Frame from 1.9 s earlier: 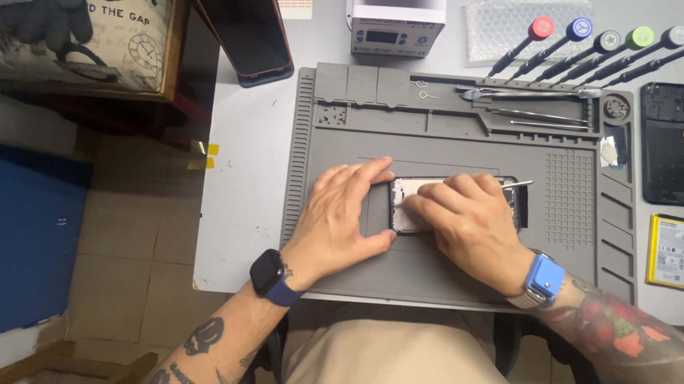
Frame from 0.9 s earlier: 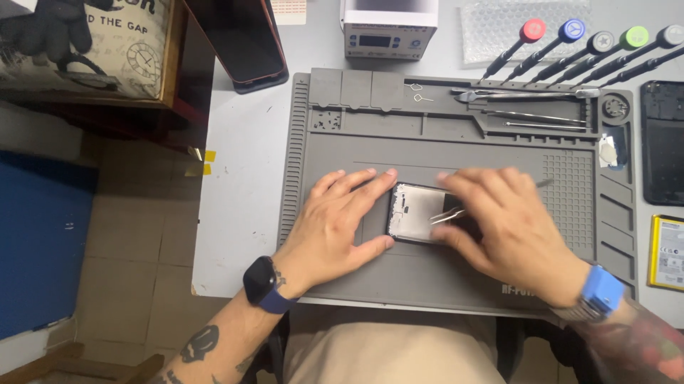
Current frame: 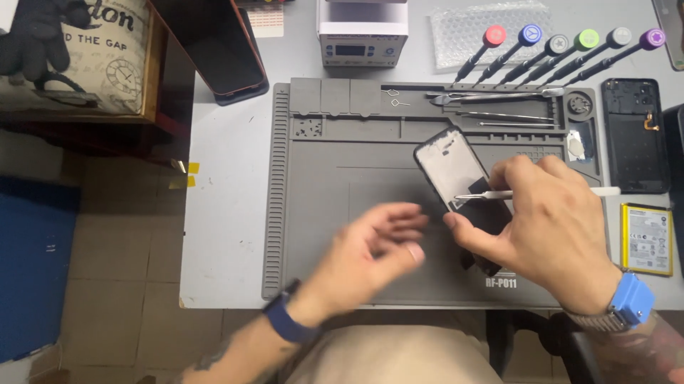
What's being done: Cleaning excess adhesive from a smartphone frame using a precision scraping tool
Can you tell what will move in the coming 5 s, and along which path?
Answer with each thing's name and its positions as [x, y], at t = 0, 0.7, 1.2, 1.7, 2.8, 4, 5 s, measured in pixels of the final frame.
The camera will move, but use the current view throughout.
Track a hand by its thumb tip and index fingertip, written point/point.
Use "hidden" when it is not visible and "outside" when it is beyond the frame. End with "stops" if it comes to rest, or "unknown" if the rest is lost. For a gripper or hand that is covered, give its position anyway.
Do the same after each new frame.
smartphone frame: [463, 190] [414, 204] [426, 206] [432, 206] [432, 219] stops
metal tweezers: [534, 194] [471, 211] [514, 185] [522, 122] [473, 162] [477, 142] [478, 147]
left hand: [421, 258]/[416, 208] [421, 347]/[438, 318] [429, 268]/[407, 184] [396, 227]/[444, 154] [444, 302]/[425, 215] stops
right hand: [449, 222]/[498, 190] [396, 225]/[450, 196] [496, 186]/[493, 170] [518, 141]/[518, 115] [430, 170]/[434, 166] [433, 150]/[442, 158] [437, 152]/[435, 162]

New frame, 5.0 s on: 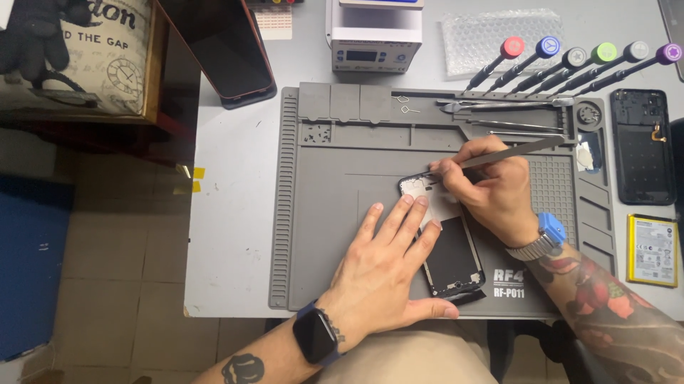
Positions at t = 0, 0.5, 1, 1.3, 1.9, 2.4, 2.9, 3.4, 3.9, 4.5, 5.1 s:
metal tweezers: [489, 158] [483, 153] [494, 151] [493, 151] [499, 149] [478, 151] [495, 144] [516, 138] [505, 169] [474, 192] [476, 181]
left hand: [459, 314]/[435, 222] [459, 315]/[435, 225] [461, 314]/[435, 223] [460, 314]/[435, 224] [461, 314]/[435, 225] [461, 313]/[435, 224] [462, 312]/[435, 223] [452, 284]/[432, 225] [402, 219]/[400, 202] [410, 246]/[385, 221] [447, 302]/[415, 217]
right hand: [447, 162]/[445, 171] [440, 165]/[444, 166] [449, 156]/[462, 160] [447, 158]/[455, 166] [448, 157]/[460, 160] [433, 165]/[444, 161] [446, 155]/[455, 156] [471, 143]/[481, 147] [455, 179]/[453, 176] [432, 189]/[434, 176] [424, 184]/[436, 180]

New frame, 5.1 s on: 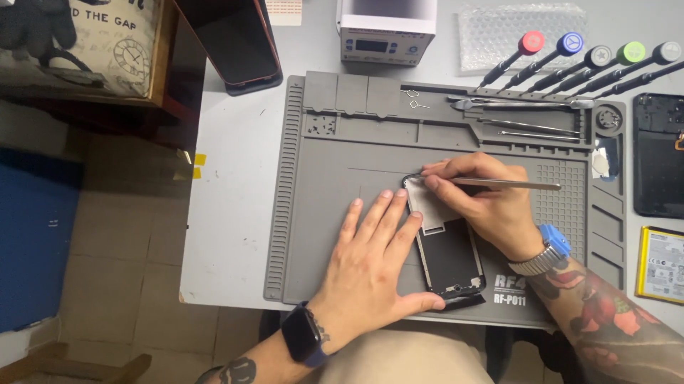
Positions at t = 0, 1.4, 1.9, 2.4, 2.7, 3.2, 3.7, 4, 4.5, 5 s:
left hand: [445, 305]/[418, 216] [443, 301]/[414, 210] [443, 300]/[414, 210] [442, 300]/[415, 210] [436, 300]/[417, 209] [428, 303]/[418, 208] stops

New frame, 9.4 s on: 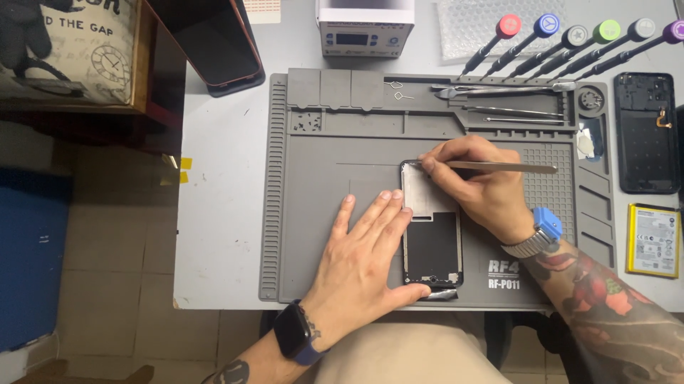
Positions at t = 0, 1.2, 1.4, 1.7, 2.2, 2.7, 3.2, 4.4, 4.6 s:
metal tweezers: [483, 166] [447, 116] [444, 117] [446, 115] [478, 108] [475, 104] [479, 106] [468, 151] [485, 167]
left hand: [425, 289]/[408, 211] [420, 266]/[408, 205] [420, 267]/[408, 205] [420, 266]/[408, 204] [404, 208]/[399, 171] [402, 169]/[396, 170] [366, 144]/[355, 150] [396, 226]/[376, 210] [422, 291]/[409, 217]
right hand: [425, 164]/[435, 165] [409, 147]/[422, 139] [408, 150]/[419, 142] [409, 147]/[421, 139] [429, 136]/[439, 129] [431, 144]/[440, 133] [436, 145]/[444, 133] [429, 162]/[431, 143] [432, 171]/[437, 163]

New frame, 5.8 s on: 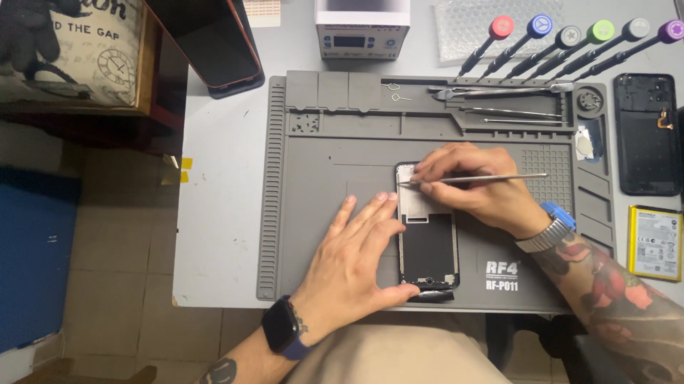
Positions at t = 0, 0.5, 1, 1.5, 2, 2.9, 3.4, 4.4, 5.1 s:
left hand: [414, 288]/[400, 234] [415, 287]/[400, 246] stops
right hand: [422, 183]/[427, 181] [423, 187]/[428, 186] [421, 198]/[431, 197] [421, 196]/[429, 197] [424, 186]/[427, 185] [424, 189]/[428, 188] [425, 189]/[428, 188] [425, 184]/[427, 180] [424, 188]/[427, 185]

